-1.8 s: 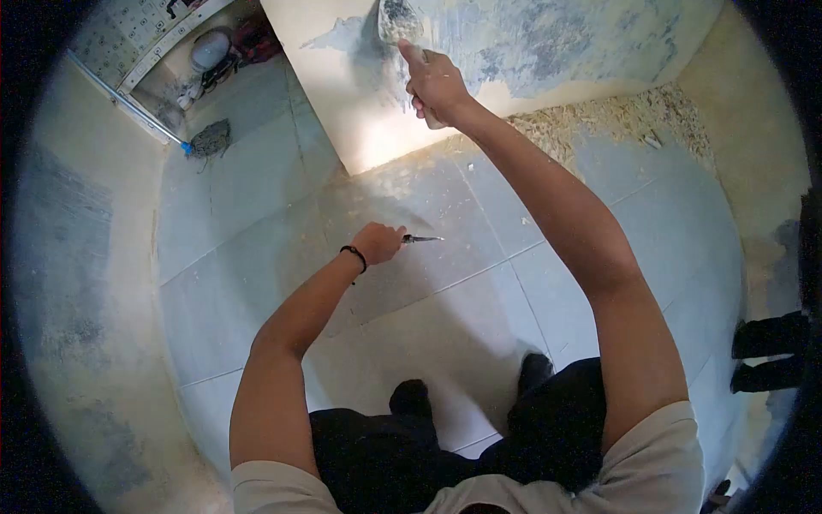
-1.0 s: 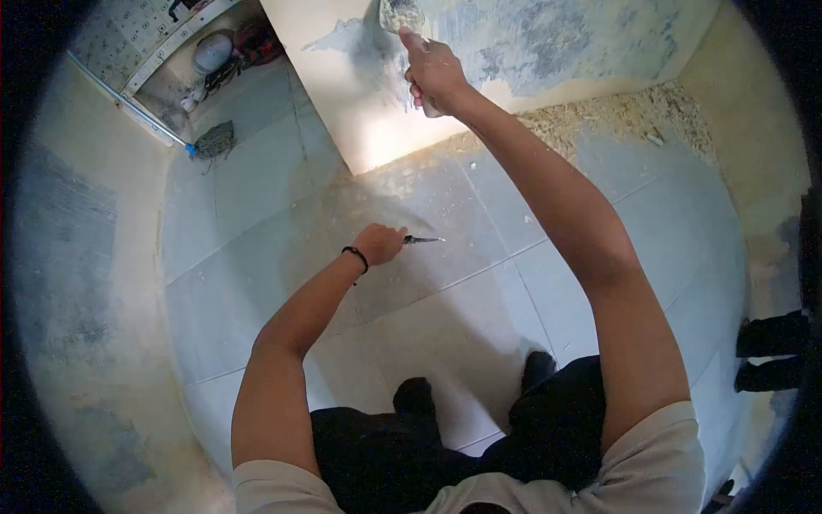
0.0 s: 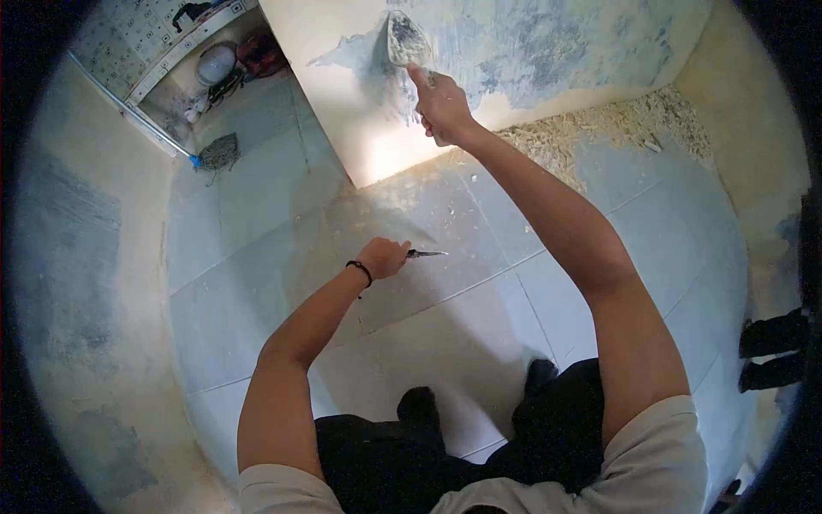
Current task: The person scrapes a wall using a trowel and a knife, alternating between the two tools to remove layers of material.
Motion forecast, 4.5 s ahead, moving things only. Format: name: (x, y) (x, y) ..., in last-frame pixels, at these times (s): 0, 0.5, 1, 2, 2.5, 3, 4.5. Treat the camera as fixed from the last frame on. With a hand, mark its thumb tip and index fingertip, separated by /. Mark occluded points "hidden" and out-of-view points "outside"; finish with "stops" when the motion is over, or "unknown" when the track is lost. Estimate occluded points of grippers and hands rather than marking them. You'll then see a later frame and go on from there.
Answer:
trowel with pale wooden handle: (412, 58) (410, 31) (416, 121) (539, 172) (488, 156) (465, 187) (598, 172)
putty knife with dark handle: (420, 253) (418, 250) (416, 251) (447, 263) (451, 266) (454, 266) (492, 237)
left hand: (405, 259)/(398, 253) (404, 255)/(398, 249) (401, 255)/(395, 250) (433, 277)/(429, 264) (444, 274)/(431, 268) (445, 265)/(438, 256) (480, 239)/(473, 231)
right hand: (406, 60)/(419, 92) (404, 43)/(416, 68) (419, 140)/(441, 152) (554, 181)/(556, 179) (493, 179)/(493, 173) (481, 204)/(477, 200) (619, 180)/(630, 175)

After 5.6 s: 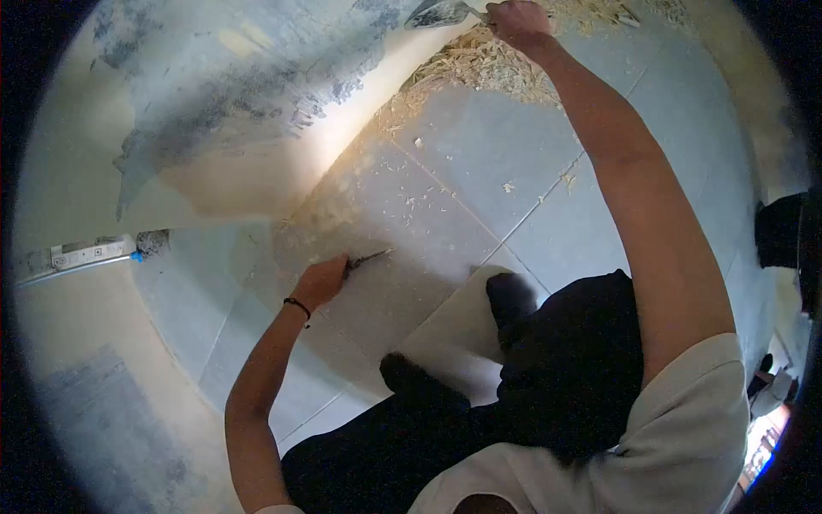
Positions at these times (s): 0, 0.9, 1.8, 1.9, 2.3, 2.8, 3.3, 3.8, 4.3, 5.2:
trowel with pale wooden handle: (461, 13) (458, 15) (463, 11) (471, 9) (447, 21) (466, 21) (451, 23) (473, 16) (390, 58) (471, 67)
right hand: (490, 19)/(502, 18) (483, 22)/(492, 21) (481, 19)/(496, 19) (490, 17)/(502, 17) (459, 25)/(478, 22) (481, 24)/(493, 23) (469, 35)/(479, 33) (493, 25)/(506, 28) (426, 58)/(431, 50) (507, 75)/(494, 58)

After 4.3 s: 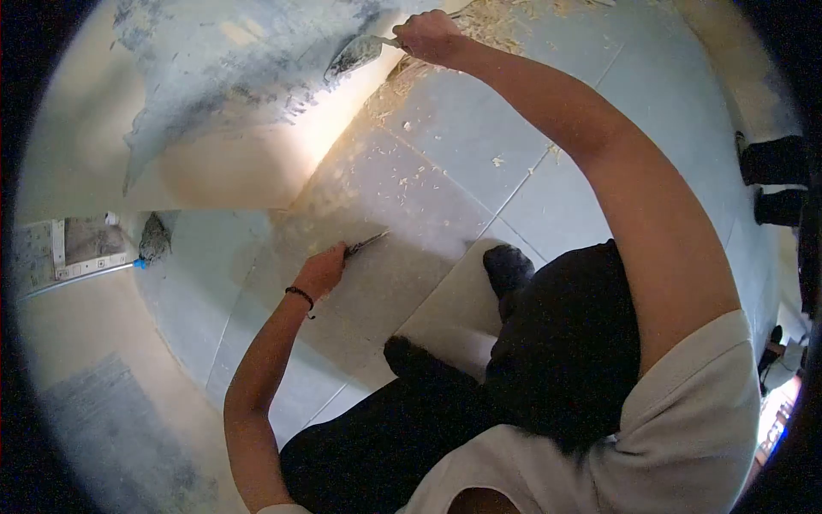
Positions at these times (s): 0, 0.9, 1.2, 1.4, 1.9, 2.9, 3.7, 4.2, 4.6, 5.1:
trowel with pale wooden handle: (374, 46) (452, 51) (465, 15) (462, 4) (443, 1) (444, 9) (391, 133) (349, 104) (345, 118) (348, 104)
right hand: (407, 43)/(411, 37) (486, 55)/(472, 41) (501, 24)/(490, 7) (490, 8)/(493, 2) outside (476, 17)/(477, 9) (395, 154)/(403, 160) (348, 117)/(350, 135) (349, 127)/(352, 144) (347, 123)/(350, 143)

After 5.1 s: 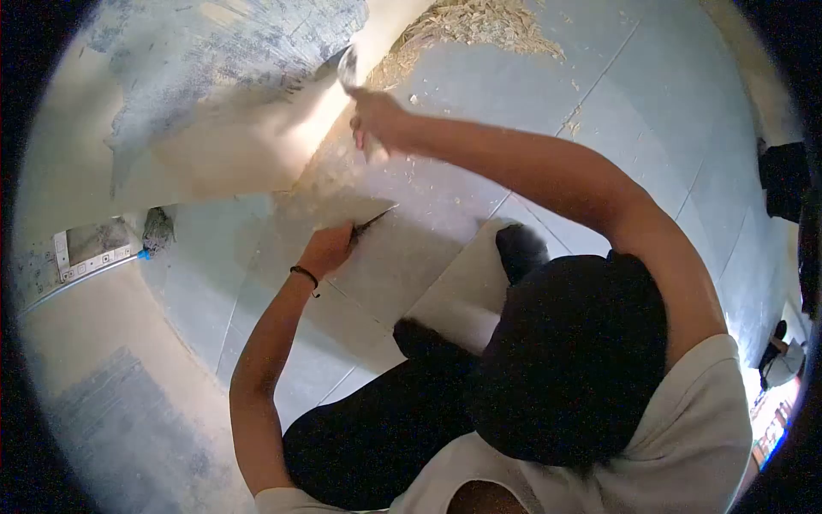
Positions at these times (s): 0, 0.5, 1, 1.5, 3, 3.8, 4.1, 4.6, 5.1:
trowel with pale wooden handle: (348, 78) (355, 86) (345, 93) (353, 74) (377, 54) (377, 56) (378, 39) (381, 50) (370, 59)
right hand: (347, 99)/(351, 120) (351, 103)/(357, 116) (354, 96)/(358, 115) (355, 85)/(354, 102) (373, 66)/(378, 88) (377, 72)/(376, 82) (377, 50)/(370, 70) (375, 60)/(379, 79) (373, 68)/(370, 79)

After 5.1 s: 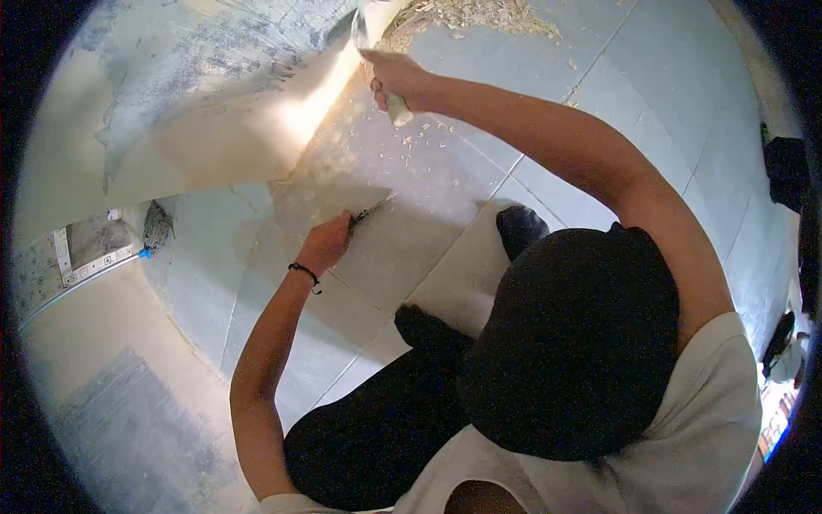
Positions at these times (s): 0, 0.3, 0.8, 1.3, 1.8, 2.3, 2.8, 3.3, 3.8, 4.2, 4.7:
trowel with pale wooden handle: (361, 42) (374, 20) (371, 37) (402, 53) (377, 25) (368, 41) (404, 57) (407, 50) (379, 22) (387, 8) (385, 25)
right hand: (364, 51)/(362, 63) (364, 32)/(370, 49) (371, 48)/(378, 66) (379, 14)/(374, 29) (373, 38)/(377, 55) (369, 51)/(374, 72) (383, 17)/(383, 31) (384, 19)/(382, 37) (377, 29)/(380, 45) (380, 30)/(383, 34) (383, 50)/(391, 54)

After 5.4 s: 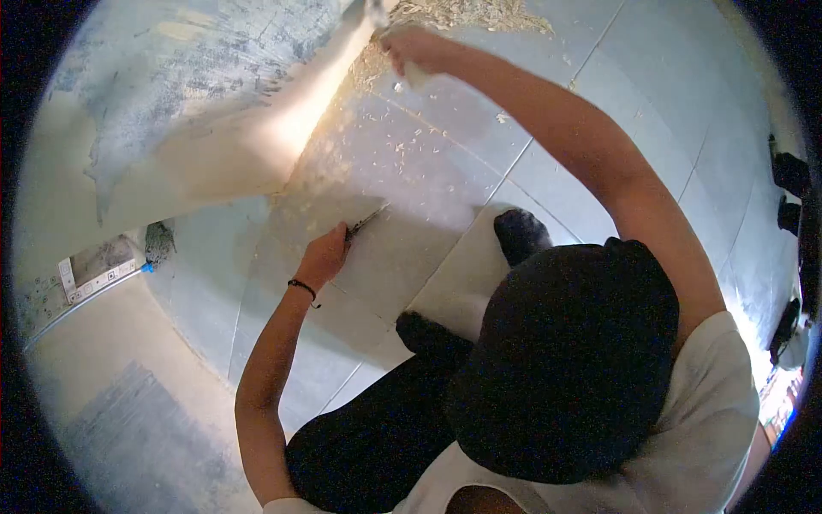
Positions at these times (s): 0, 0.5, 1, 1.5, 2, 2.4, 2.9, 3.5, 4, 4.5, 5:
trowel with pale wooden handle: (379, 18) (393, 2) (390, 6) outside outside (428, 19) (336, 50) outside (347, 28) (340, 59) (350, 42)
right hand: (386, 55)/(386, 54) (384, 34)/(387, 33) (390, 37)/(394, 41) (388, 22)/(398, 29) (390, 24)/(397, 31) (395, 15)/(393, 15) (334, 78)/(342, 82) (368, 19)/(367, 25) (339, 57)/(346, 60) (337, 89)/(343, 89) (349, 64)/(354, 61)

